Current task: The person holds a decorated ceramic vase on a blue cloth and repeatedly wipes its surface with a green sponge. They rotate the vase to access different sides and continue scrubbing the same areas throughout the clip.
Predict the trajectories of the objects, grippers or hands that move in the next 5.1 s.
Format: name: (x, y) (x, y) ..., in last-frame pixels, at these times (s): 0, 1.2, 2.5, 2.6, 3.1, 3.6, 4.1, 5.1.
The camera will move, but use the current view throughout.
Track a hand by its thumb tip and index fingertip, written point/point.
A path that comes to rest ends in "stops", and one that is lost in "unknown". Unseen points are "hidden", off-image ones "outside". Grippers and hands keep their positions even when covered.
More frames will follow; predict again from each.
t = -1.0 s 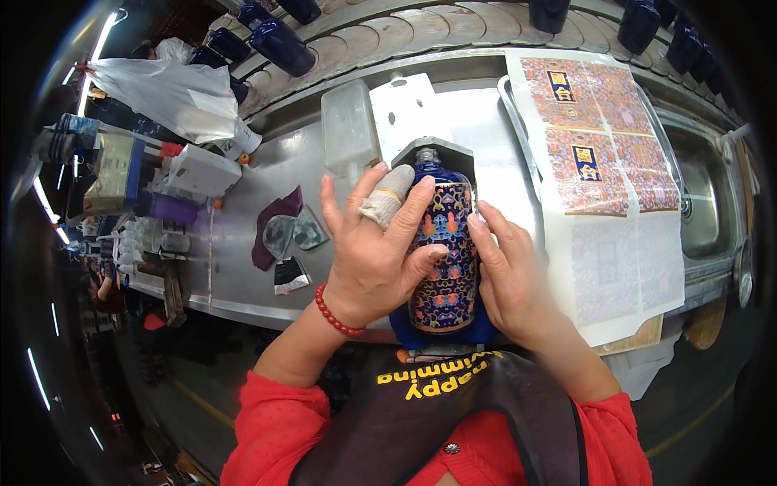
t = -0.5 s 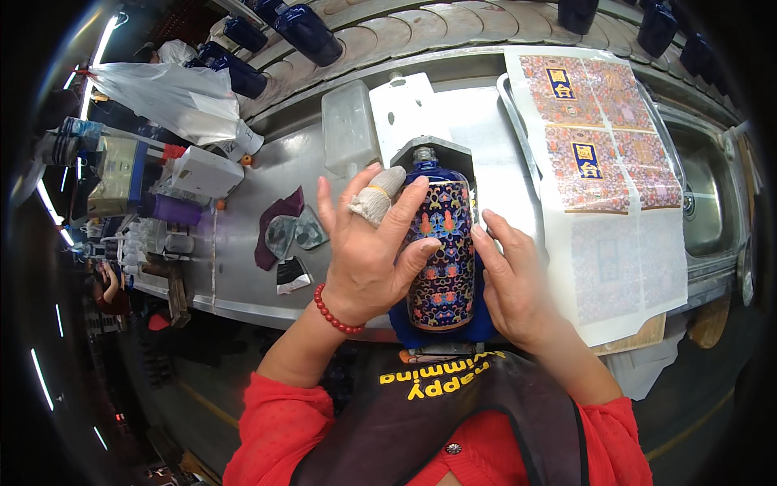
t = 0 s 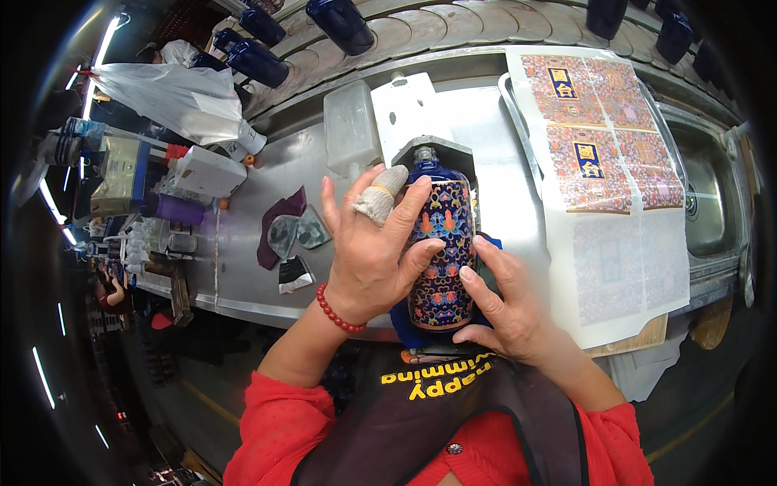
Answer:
flat green scraper sponge: hidden hidden hidden hidden (505, 260) (448, 301) (485, 205) (516, 239)
left hand: (441, 244)/(427, 182) (456, 265)/(422, 187) (465, 267)/(429, 185) (455, 266)/(416, 184) (444, 296)/(424, 234) (460, 322)/(412, 259) (459, 317)/(399, 250) (457, 314)/(392, 250)
right hand: (459, 333)/(459, 272) (462, 313)/(462, 269) (468, 312)/(458, 276) (468, 312)/(460, 275) (491, 278)/(493, 243) (451, 292)/(447, 277) (475, 252)/(464, 237) (512, 225)/(516, 218)

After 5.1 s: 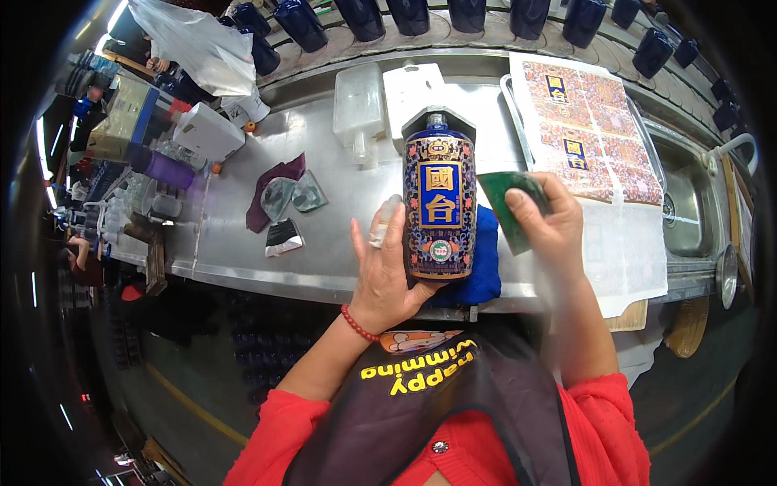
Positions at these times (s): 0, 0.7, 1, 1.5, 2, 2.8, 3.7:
flat green scraper sponge: (512, 204) (521, 246) (508, 254) (524, 251) (465, 276) (503, 270) (474, 278)
left hand: (450, 280)/(395, 206) (448, 279)/(408, 196) (445, 279)/(409, 206) (407, 217)/(391, 163) (414, 116)/(422, 126) (410, 283)/(432, 271) (413, 294)/(428, 272)
right hand: (510, 190)/(512, 186) (524, 232)/(522, 226) (509, 250)/(512, 235) (525, 253)/(524, 239) (484, 284)/(475, 264) (500, 267)/(502, 256) (481, 292)/(475, 273)

